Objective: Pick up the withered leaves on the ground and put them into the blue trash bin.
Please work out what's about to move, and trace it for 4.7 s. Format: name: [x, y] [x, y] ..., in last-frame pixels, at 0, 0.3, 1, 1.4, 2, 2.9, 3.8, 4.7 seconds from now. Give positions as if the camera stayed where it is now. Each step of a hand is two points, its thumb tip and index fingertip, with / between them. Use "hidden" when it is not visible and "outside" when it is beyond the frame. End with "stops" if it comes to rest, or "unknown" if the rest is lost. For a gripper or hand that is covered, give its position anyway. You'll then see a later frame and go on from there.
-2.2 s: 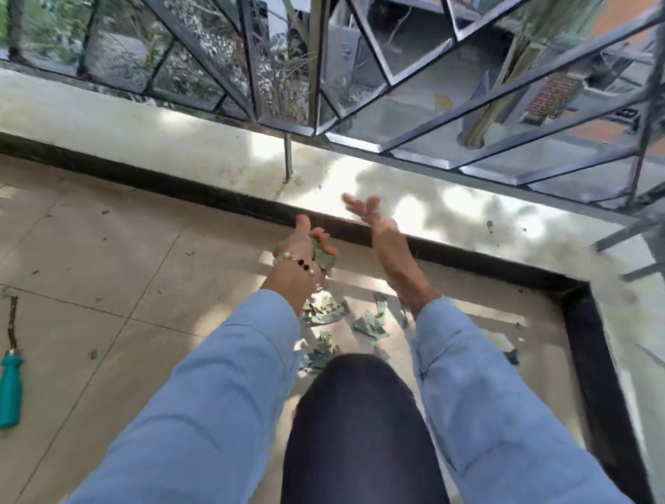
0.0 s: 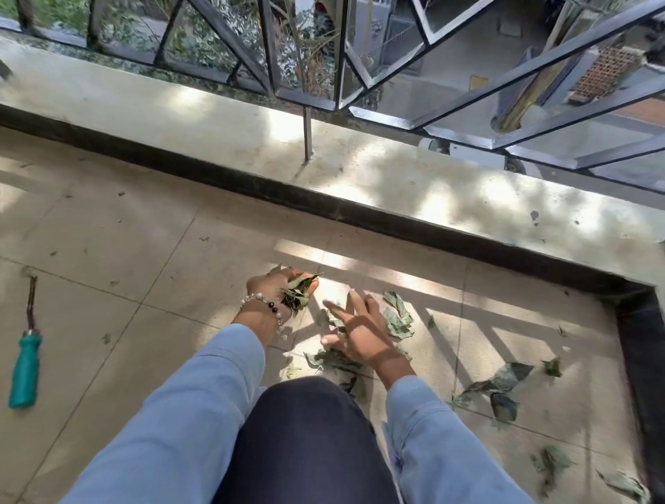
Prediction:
bunch of withered leaves: hidden [303, 291] [342, 291] [326, 284] [312, 293] [288, 317] [283, 316] [372, 253]
small clump of withered leaves: [397, 315] [397, 315] [397, 315] [393, 306] [423, 314] [348, 363] [304, 344] [412, 297]

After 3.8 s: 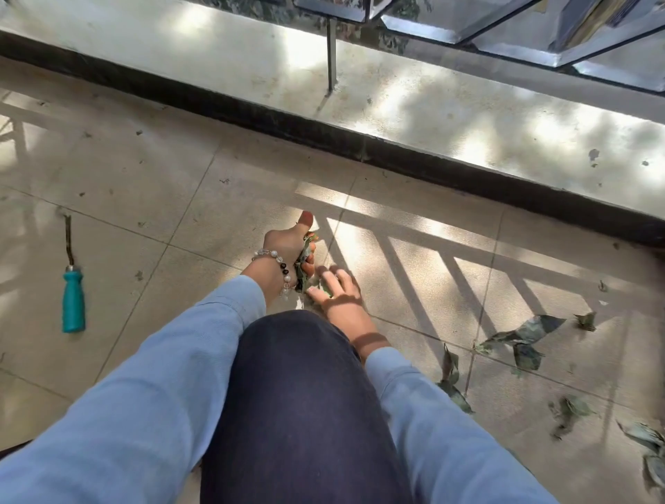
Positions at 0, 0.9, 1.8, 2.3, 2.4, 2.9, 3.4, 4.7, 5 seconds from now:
bunch of withered leaves: [304, 260] [399, 195] [403, 208] outside hidden hidden hidden hidden hidden
small clump of withered leaves: [325, 288] [442, 242] [458, 237] outside outside hidden hidden hidden hidden
left hand: [312, 211]/[313, 240] [407, 136]/[408, 172] [405, 150]/[410, 178] outside outside unknown
right hand: [307, 310]/[308, 287] [423, 231]/[430, 225] [451, 218]/[453, 223] outside outside unknown

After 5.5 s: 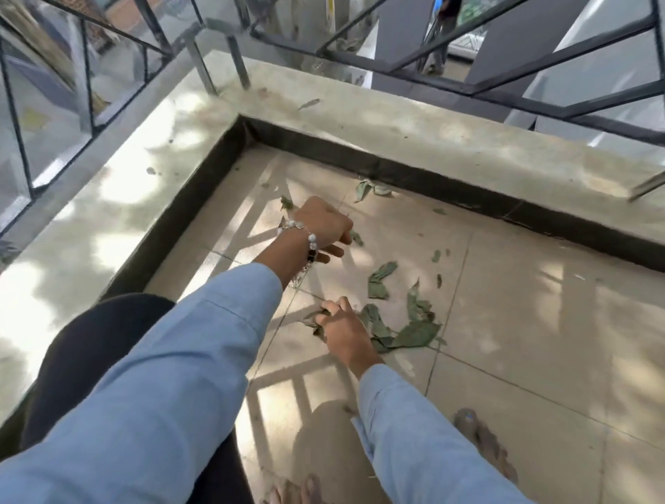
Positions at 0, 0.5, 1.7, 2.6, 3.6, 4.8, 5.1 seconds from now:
bunch of withered green leaves: [320, 322] hidden [413, 269] [423, 253] [397, 250] hidden hidden
broad green leaf cluster: [407, 334] [407, 334] [418, 273] [421, 310] hidden hidden hidden
left hand: [351, 223]/[349, 231] [368, 217]/[381, 227] [416, 223]/[413, 242] [433, 227]/[410, 246] [402, 227]/[403, 241] [407, 194]/[414, 231] [397, 197]/[399, 236]
right hand: [331, 322]/[317, 311] [370, 242]/[364, 235] [400, 260]/[393, 250] [417, 296]/[419, 293] [420, 332]/[414, 320] [408, 356]/[415, 344] [418, 321]/[414, 311]

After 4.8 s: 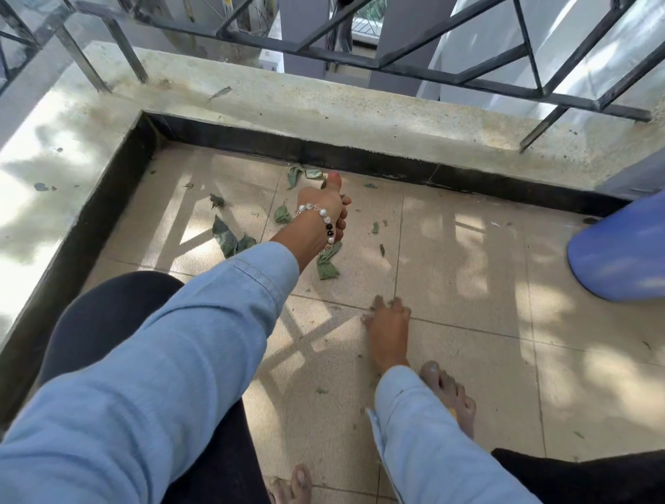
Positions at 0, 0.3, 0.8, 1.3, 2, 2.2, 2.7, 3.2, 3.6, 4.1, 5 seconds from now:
bunch of withered green leaves: hidden hidden hidden [273, 206] [273, 221] [271, 227] [280, 228] [253, 223] [284, 225] [270, 214] [235, 246]
pale curled leaves: [302, 174] [302, 174] [302, 174] [302, 174] [302, 174] [302, 174] [302, 174] [302, 174] [302, 174] [302, 174] [281, 205]
left hand: [336, 169]/[349, 203] [327, 173]/[336, 210] [308, 156]/[314, 190] [269, 175]/[272, 200] [272, 186]/[274, 211] [273, 193]/[277, 218] [259, 185]/[282, 203] [253, 181]/[265, 207] [294, 185]/[297, 211] [272, 174]/[278, 192] [239, 206]/[243, 222]
right hand: [367, 325]/[371, 313] [369, 290]/[365, 282] [352, 196]/[347, 179] [379, 248]/[374, 225] [324, 284]/[319, 274] [326, 265]/[321, 260] [277, 210]/[263, 199] [318, 275]/[309, 272] [299, 207]/[303, 199] [361, 192]/[363, 185] [273, 220]/[274, 200]

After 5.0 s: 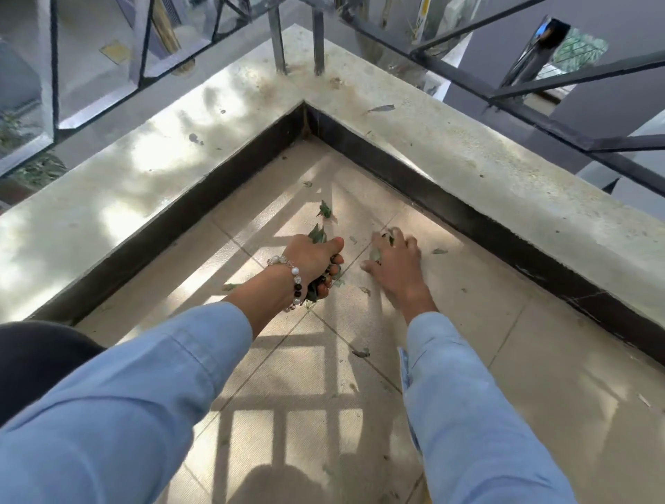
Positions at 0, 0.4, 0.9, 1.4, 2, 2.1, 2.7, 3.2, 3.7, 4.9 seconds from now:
bunch of withered green leaves: [320, 279] [340, 273] [360, 244] [339, 250] [339, 272] [345, 274] [321, 263] [243, 241] [233, 259] [204, 274]
pale curled leaves: [384, 244] [374, 252] [366, 223] [347, 240] hidden hidden hidden hidden hidden hidden
large dark withered leaf: hidden hidden hidden hidden hidden hidden hidden [311, 258] [324, 253] [277, 216]
left hand: [344, 238]/[340, 259] [347, 236]/[351, 255] [354, 203]/[356, 227] [341, 227]/[343, 243] [340, 256]/[344, 264] [348, 259]/[351, 267] [315, 225]/[323, 232] [248, 215]/[251, 233] [229, 217]/[237, 237] [208, 228]/[208, 244]
right hand: [368, 256]/[379, 236] [370, 241]/[372, 232] [414, 216]/[378, 240] [376, 262]/[380, 249] [355, 354]/[353, 334] [356, 366]/[355, 351] [335, 256]/[328, 235] [317, 230]/[315, 236] [324, 215]/[318, 212] [265, 232]/[258, 203]

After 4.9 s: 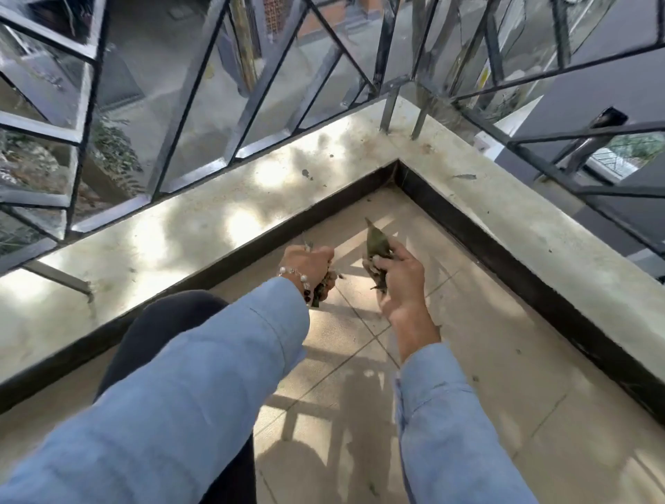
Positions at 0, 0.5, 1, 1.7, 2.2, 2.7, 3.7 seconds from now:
bunch of withered green leaves: [320, 289] [363, 273] [355, 272] [309, 253] [288, 257] [311, 259] [368, 270]
left hand: [331, 253]/[328, 265] [357, 235]/[381, 266] [360, 226]/[364, 253] [330, 217]/[319, 240] [307, 223]/[299, 240] [333, 228]/[318, 244] [386, 241]/[369, 253]
right hand: [370, 265]/[374, 241] [370, 265]/[345, 268] [419, 296]/[418, 293] [329, 332]/[335, 316] unknown

